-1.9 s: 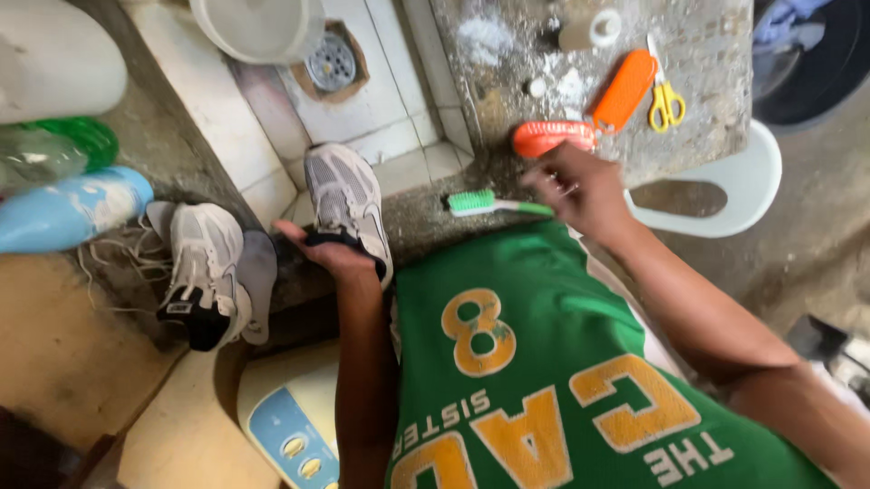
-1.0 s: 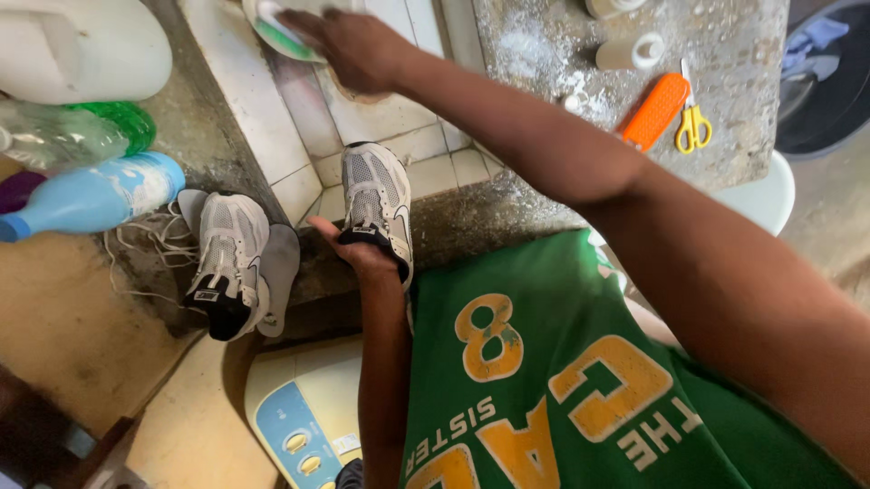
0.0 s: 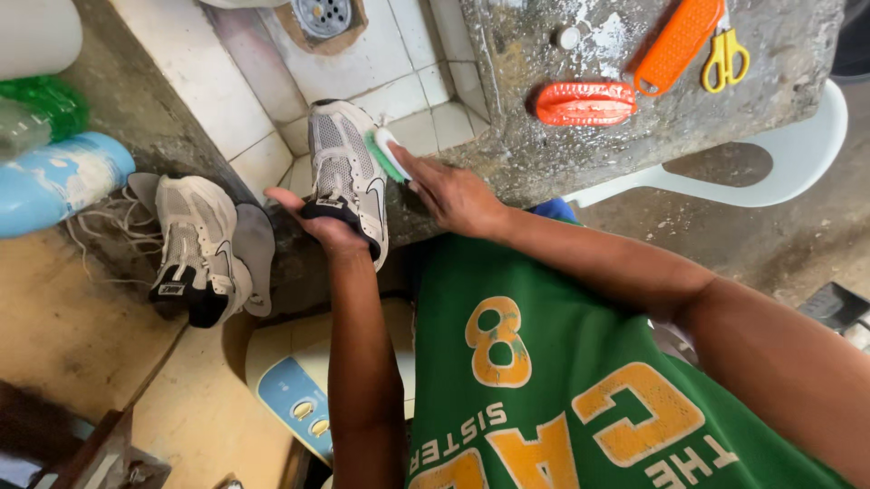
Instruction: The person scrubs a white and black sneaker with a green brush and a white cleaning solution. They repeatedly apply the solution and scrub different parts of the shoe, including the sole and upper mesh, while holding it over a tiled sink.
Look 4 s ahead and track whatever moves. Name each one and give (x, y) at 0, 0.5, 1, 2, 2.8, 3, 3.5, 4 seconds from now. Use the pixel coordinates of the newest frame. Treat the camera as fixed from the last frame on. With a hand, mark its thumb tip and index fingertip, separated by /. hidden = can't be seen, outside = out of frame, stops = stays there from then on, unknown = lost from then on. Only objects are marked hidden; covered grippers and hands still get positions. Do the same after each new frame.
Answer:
white and black sneaker: (347, 177) (346, 183) (370, 234) (426, 258) (382, 215) (370, 192) stops
green and white brush: (394, 160) (347, 109) (459, 101) (470, 104) (464, 93) (446, 139) (408, 155) (412, 154)
left hand: (270, 194)/(334, 146) (271, 193)/(339, 146) (267, 262)/(338, 168) (286, 266)/(379, 175) (272, 242)/(350, 159) (288, 213)/(355, 157) (304, 213)/(367, 174) (302, 213)/(365, 174)
right hand: (397, 172)/(377, 118) (376, 144)/(360, 87) (457, 172)/(457, 67) (470, 214)/(478, 54) (488, 148)/(468, 72) (466, 174)/(449, 119) (424, 175)/(405, 123) (427, 191)/(416, 137)

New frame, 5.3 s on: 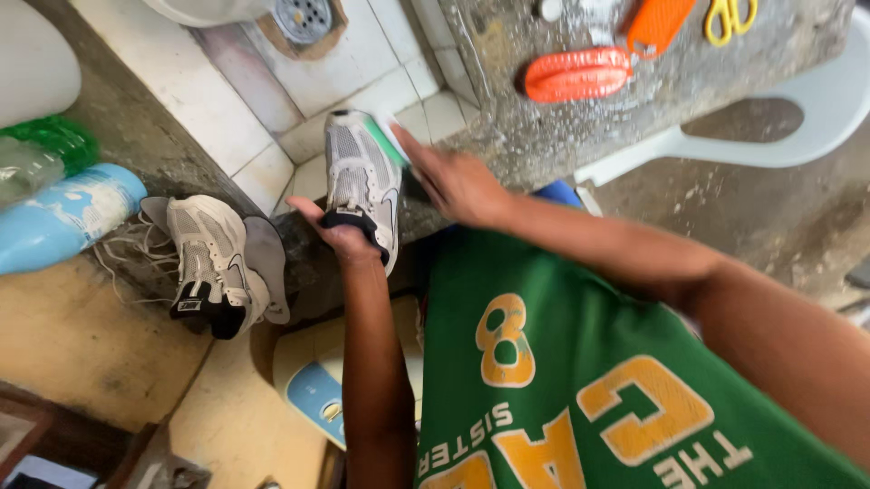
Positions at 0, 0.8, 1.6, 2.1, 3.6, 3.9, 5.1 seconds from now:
white and black sneaker: (363, 183) (369, 224) (380, 195) (387, 195) (357, 198) (368, 195) (361, 187)
green and white brush: (389, 141) (431, 105) (443, 175) (409, 149) (270, 63) (387, 183) (358, 113)
left hand: (296, 205)/(352, 158) (265, 247)/(329, 172) (307, 216)/(369, 165) (323, 220)/(379, 173) (280, 222)/(337, 163) (293, 222)/(347, 163) (294, 209)/(353, 157)
right hand: (409, 172)/(392, 115) (439, 173)/(432, 74) (461, 203)/(438, 155) (434, 190)/(419, 138) (318, 94)/(279, 43) (410, 205)/(379, 160) (395, 160)/(379, 104)

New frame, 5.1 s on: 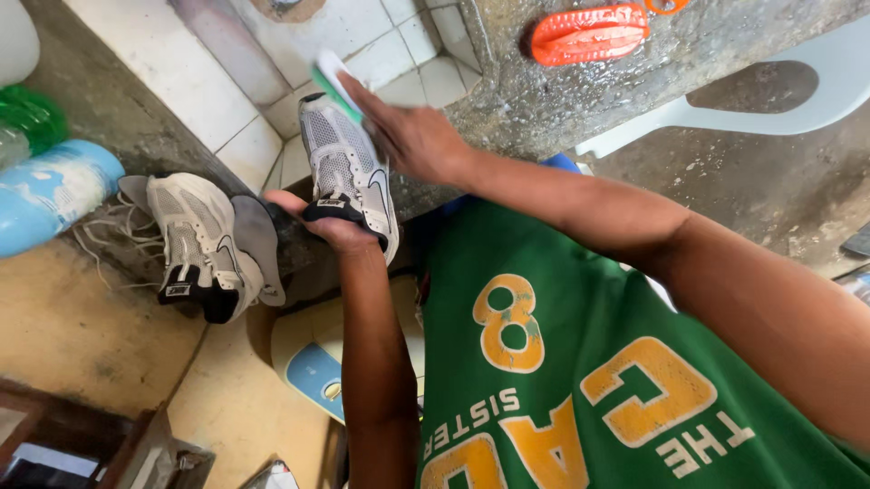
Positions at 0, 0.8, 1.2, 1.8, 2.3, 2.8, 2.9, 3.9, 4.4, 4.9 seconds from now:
white and black sneaker: (347, 170) (345, 175) (345, 170) (348, 167) (358, 208) (389, 217) (392, 212) (332, 169) (337, 165) (336, 160)
green and white brush: (341, 90) (318, 96) (320, 104) (342, 138) (397, 127) hidden hidden outside (273, 90) (328, 140)
left hand: (275, 192)/(337, 137) (275, 196)/(330, 143) (275, 192)/(332, 139) (280, 195)/(338, 141) (242, 242)/(310, 146) (270, 218)/(363, 134) (277, 208)/(372, 127) (253, 202)/(311, 138) (255, 184)/(319, 127) (257, 179)/(319, 123)
right hand: (381, 140)/(364, 80) (368, 141)/(347, 78) (380, 151)/(357, 91) (383, 153)/(358, 94) (418, 158)/(404, 23) (398, 194)/outside (389, 178)/outside outside (358, 136)/(324, 78) (390, 193)/(352, 136)

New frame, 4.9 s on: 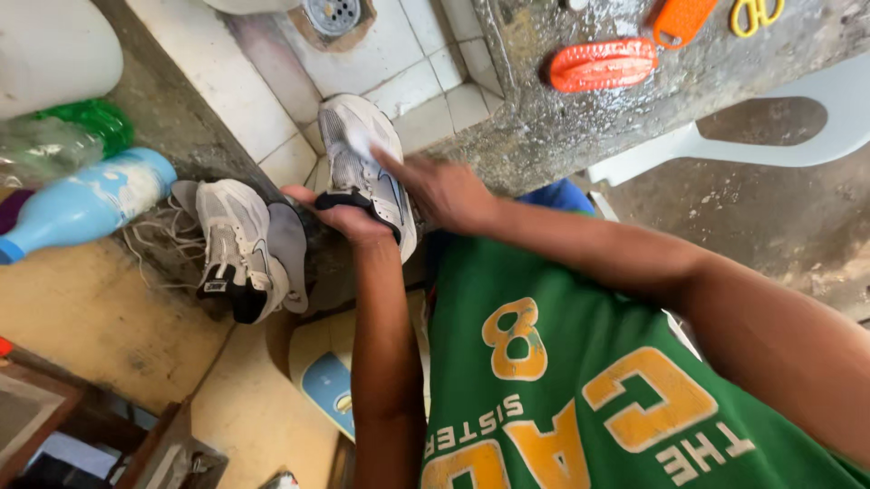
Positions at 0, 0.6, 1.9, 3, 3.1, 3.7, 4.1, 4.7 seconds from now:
white and black sneaker: (364, 170) (361, 162) (364, 157) (377, 191) (372, 181) (396, 185) (414, 180) (434, 168)
green and white brush: (367, 145) (330, 105) (365, 98) (515, 121) (545, 134) stops
small white squeeze bottle: outside outside outside outside outside outside outside (703, 153)
left hand: (292, 186)/(350, 136) (290, 179)/(348, 124) (292, 165)/(361, 118) (274, 220)/(347, 130) (271, 217)/(344, 121) (279, 222)/(361, 109) (289, 205)/(383, 92) (330, 216)/(390, 103)
right hand: (414, 200)/(381, 147) (399, 164)/(349, 118) (394, 139)/(375, 80) (542, 144)/(527, 99) (563, 106)/(578, 58) outside outside (606, 119)/(516, 195)

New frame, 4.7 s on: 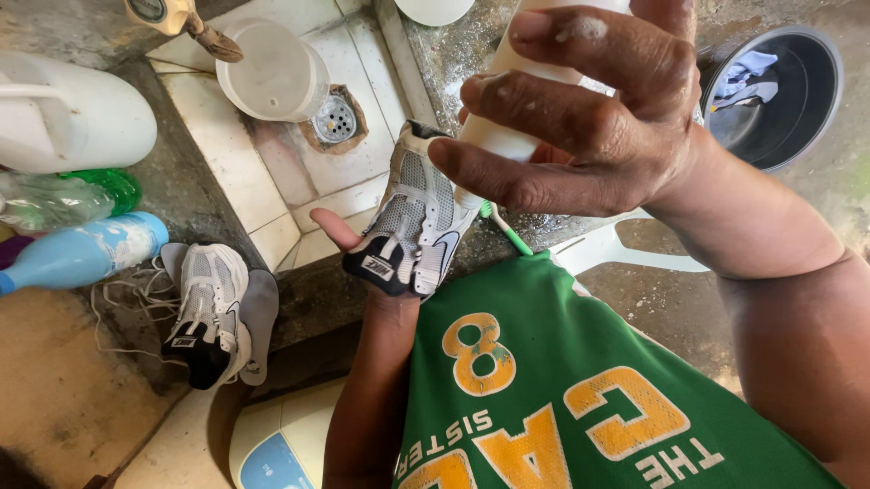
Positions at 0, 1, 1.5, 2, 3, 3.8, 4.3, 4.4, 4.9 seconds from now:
white and black sneaker: (415, 217) (385, 223) (391, 226) (381, 221) (360, 255) (368, 260) (381, 257) (383, 256) (373, 263)
green and white brush: (503, 225) (503, 225) (503, 225) (503, 225) (503, 225) (437, 198) (284, 167) (314, 213) (354, 240)
small white squeeze bottle: (523, 95) (513, 101) (515, 93) (460, 114) (564, 82) (543, 115) stops
left hand: (331, 242)/(386, 172) (487, 234)/(459, 170) (484, 242)/(446, 170) (485, 223)/(460, 158) (306, 251)/(353, 225) (323, 270)/(354, 236) (332, 272)/(373, 233) (331, 272)/(373, 232) (315, 284)/(362, 229)
right hand: (512, 138)/(464, 160) (527, 162)/(497, 160) (539, 136)/(494, 137) (471, 214)/(424, 216) (558, 95)/(581, 68) (472, 222)/(469, 198) (364, 163)/(335, 156) (395, 214)/(355, 206) (433, 257)/(384, 248)

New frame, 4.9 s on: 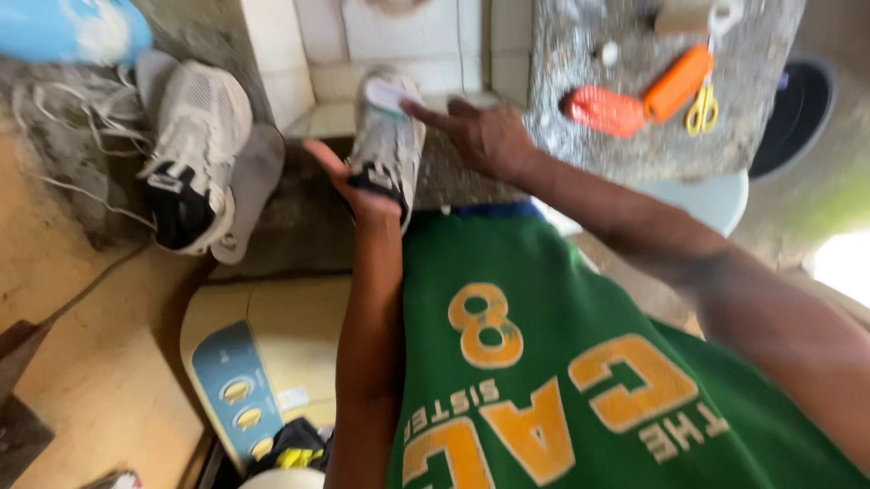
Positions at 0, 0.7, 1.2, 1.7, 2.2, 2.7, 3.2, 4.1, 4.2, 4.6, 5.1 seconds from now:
white and black sneaker: (389, 147) (385, 139) (384, 136) (381, 143) (380, 142) (387, 149) (400, 163) (409, 161) (411, 163) (408, 159) (405, 158)
green and white brush: (397, 102) (398, 134) (439, 106) (423, 133) (407, 60) (410, 53) (457, 104) (425, 135) (435, 106) outside outside
left hand: (312, 147)/(387, 101) (305, 138)/(382, 96) (307, 128)/(386, 95) (303, 137)/(381, 104) (302, 139)/(379, 96) (313, 140)/(390, 102) (329, 143)/(399, 127) (342, 139)/(415, 125) (343, 141)/(416, 129) (341, 140)/(413, 126) (336, 146)/(409, 128)
right hand: (458, 163)/(412, 132) (450, 159)/(408, 126) (453, 168)/(445, 113) (432, 176)/(433, 128) (422, 140)/(422, 85) (444, 97)/(427, 62) (488, 122)/(462, 107) (483, 161)/(439, 129) (488, 163)/(445, 126) (468, 42)/outside (448, 58)/(418, 22)

